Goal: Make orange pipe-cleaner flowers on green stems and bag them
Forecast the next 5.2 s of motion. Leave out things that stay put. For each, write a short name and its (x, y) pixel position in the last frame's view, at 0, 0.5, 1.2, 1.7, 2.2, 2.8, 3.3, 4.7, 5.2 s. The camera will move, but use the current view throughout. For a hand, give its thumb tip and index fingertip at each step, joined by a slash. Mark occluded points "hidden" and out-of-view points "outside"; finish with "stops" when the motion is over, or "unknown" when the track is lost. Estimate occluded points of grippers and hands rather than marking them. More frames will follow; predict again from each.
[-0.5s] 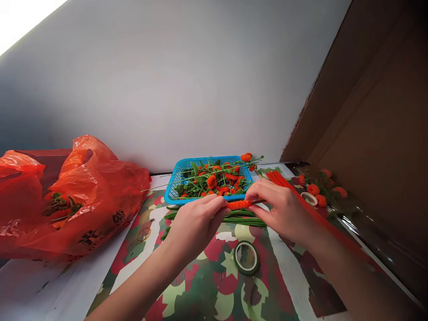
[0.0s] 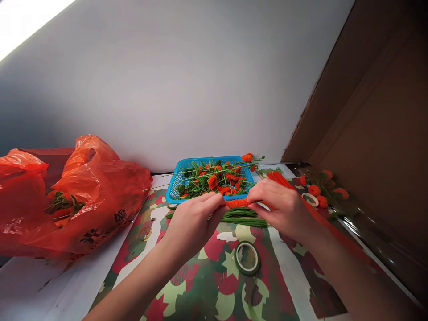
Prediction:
orange pipe cleaner: (236, 203) (235, 202) (233, 203) (233, 205) (235, 210) (239, 214) (238, 212) (233, 202) (234, 212)
right hand: (255, 200)/(249, 209) (256, 206)/(244, 211) (251, 204)/(242, 209) (253, 206)/(239, 208) (248, 211)/(245, 211) (251, 215)/(252, 214) (250, 212)/(250, 215) (248, 200)/(254, 212) (246, 210)/(257, 216)

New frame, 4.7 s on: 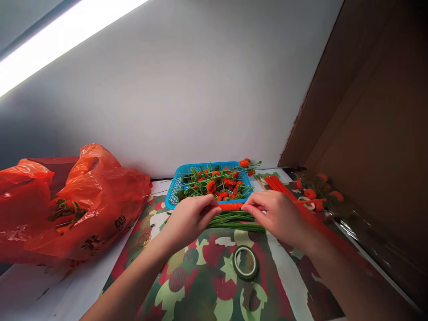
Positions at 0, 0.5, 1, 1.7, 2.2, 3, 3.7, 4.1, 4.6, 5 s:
orange pipe cleaner: (230, 207) (231, 217) (223, 198) (225, 206) (229, 222) (227, 198) (225, 207) (230, 197) (228, 203) (225, 210)
wooden stick: hidden (231, 217) (223, 198) (226, 211) (229, 222) (223, 200) (225, 199) (225, 199) (225, 205) (228, 207)
left hand: (219, 208)/(213, 216) (228, 216)/(214, 223) (219, 199)/(207, 211) (221, 203)/(201, 214) (226, 217)/(208, 222) (220, 195)/(204, 211) (218, 203)/(199, 214) (222, 196)/(209, 213) (225, 197)/(217, 217) (229, 200)/(221, 220)
right hand: (244, 204)/(250, 216) (242, 214)/(254, 220) (242, 201)/(237, 205) (240, 205)/(243, 215) (240, 223)/(248, 231) (243, 205)/(239, 208) (240, 202)/(240, 209) (243, 197)/(243, 202) (236, 201)/(235, 202) (224, 214)/(225, 217)

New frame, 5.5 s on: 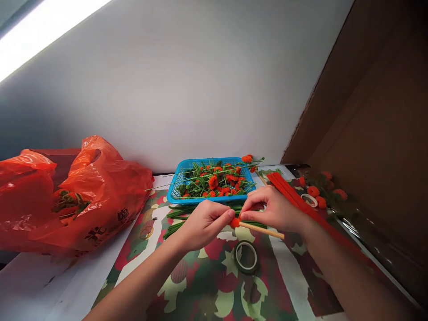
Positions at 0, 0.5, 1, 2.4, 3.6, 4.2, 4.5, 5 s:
orange pipe cleaner: (234, 222) (233, 212) (231, 205) (228, 197) (235, 216) (235, 207) (238, 229) (233, 204)
wooden stick: (244, 225) (239, 212) (234, 200) (230, 195) (237, 217) (238, 206) (240, 230) (236, 216)
left hand: (234, 211)/(227, 233) (233, 204)/(222, 220) (233, 199)/(231, 217) (228, 195)/(216, 212) (232, 213)/(216, 222) (230, 202)/(223, 224) (234, 223)/(219, 234) (229, 201)/(213, 216)
right hand: (241, 214)/(242, 221) (240, 206)/(241, 214) (238, 206)/(236, 210) (234, 201)/(243, 214) (234, 210)/(243, 215) (244, 208)/(246, 211) (250, 235)/(247, 231) (242, 199)/(242, 207)

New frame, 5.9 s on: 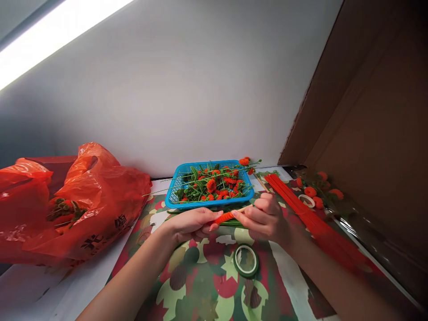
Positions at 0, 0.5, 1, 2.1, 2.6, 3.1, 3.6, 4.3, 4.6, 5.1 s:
orange pipe cleaner: (224, 218) (230, 208) (231, 209) (224, 190) (217, 204) (215, 212) (225, 213) (219, 205) (225, 217) (220, 204)
wooden stick: (224, 218) (228, 208) (231, 209) (228, 192) (220, 207) (218, 216) (222, 209) (219, 205) (225, 217) (225, 214)
left hand: (225, 211)/(209, 230) (222, 204)/(206, 219) (224, 208)/(212, 215) (203, 184)/(206, 176) (199, 192)/(208, 187) (207, 201)/(206, 203) (224, 209)/(222, 215) (210, 188)/(209, 197) (218, 198)/(222, 197) (232, 208)/(221, 211)
right hand: (241, 214)/(229, 219) (248, 185)/(243, 198) (237, 209)/(244, 222) (240, 196)/(241, 207) (232, 213)/(234, 226) (226, 221)/(223, 235) (223, 216)/(226, 231) (225, 216)/(227, 227) (228, 217)/(218, 223) (218, 223)/(223, 229)

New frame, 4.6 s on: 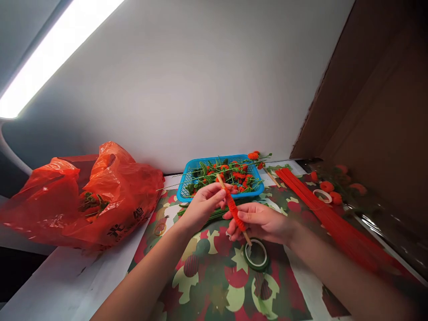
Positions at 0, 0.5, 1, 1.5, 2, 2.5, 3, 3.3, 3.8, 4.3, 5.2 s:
orange pipe cleaner: (234, 211) (229, 199) (234, 201) (232, 204) (233, 199) (231, 203) (229, 204) (228, 204) (228, 199) stops
left hand: (227, 193)/(231, 191) (241, 203)/(231, 205) (236, 208)/(245, 208) (236, 212)/(240, 213) (229, 203)/(243, 204) (233, 209)/(243, 215) (232, 217)/(245, 217) (231, 216)/(242, 216) (235, 208)/(234, 214) (235, 204)/(231, 215) (236, 204)/(239, 207)
right hand: (237, 211)/(227, 217) (228, 217)/(233, 222) (242, 214)/(235, 223) (244, 217)/(235, 230) (242, 210)/(237, 223) (240, 217)/(237, 230) (239, 219)/(246, 234) (238, 221)/(244, 233) (236, 213)/(236, 225) (235, 209)/(235, 222) (237, 203)/(236, 221)

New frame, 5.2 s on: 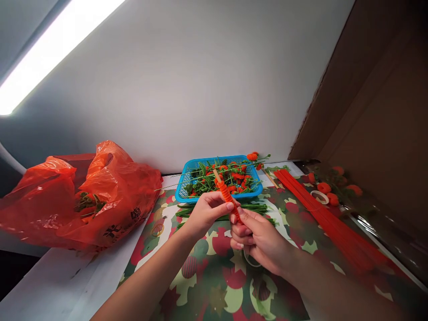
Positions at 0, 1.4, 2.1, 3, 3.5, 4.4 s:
orange pipe cleaner: (227, 197) (232, 219) (220, 194) (213, 196) (199, 189) (201, 187)
wooden stick: (233, 208) (233, 221) (222, 197) (218, 198) (225, 201) (229, 204)
left hand: (235, 204)/(238, 207) (229, 202)/(230, 211) (204, 176)/(210, 176) (233, 210)/(226, 198) (222, 198)/(214, 188) (221, 202)/(219, 192)
right hand: (237, 203)/(235, 221) (236, 225)/(228, 232) (236, 211)/(236, 231) (236, 214)/(247, 230) (245, 214)/(259, 227) (245, 213)/(259, 227)

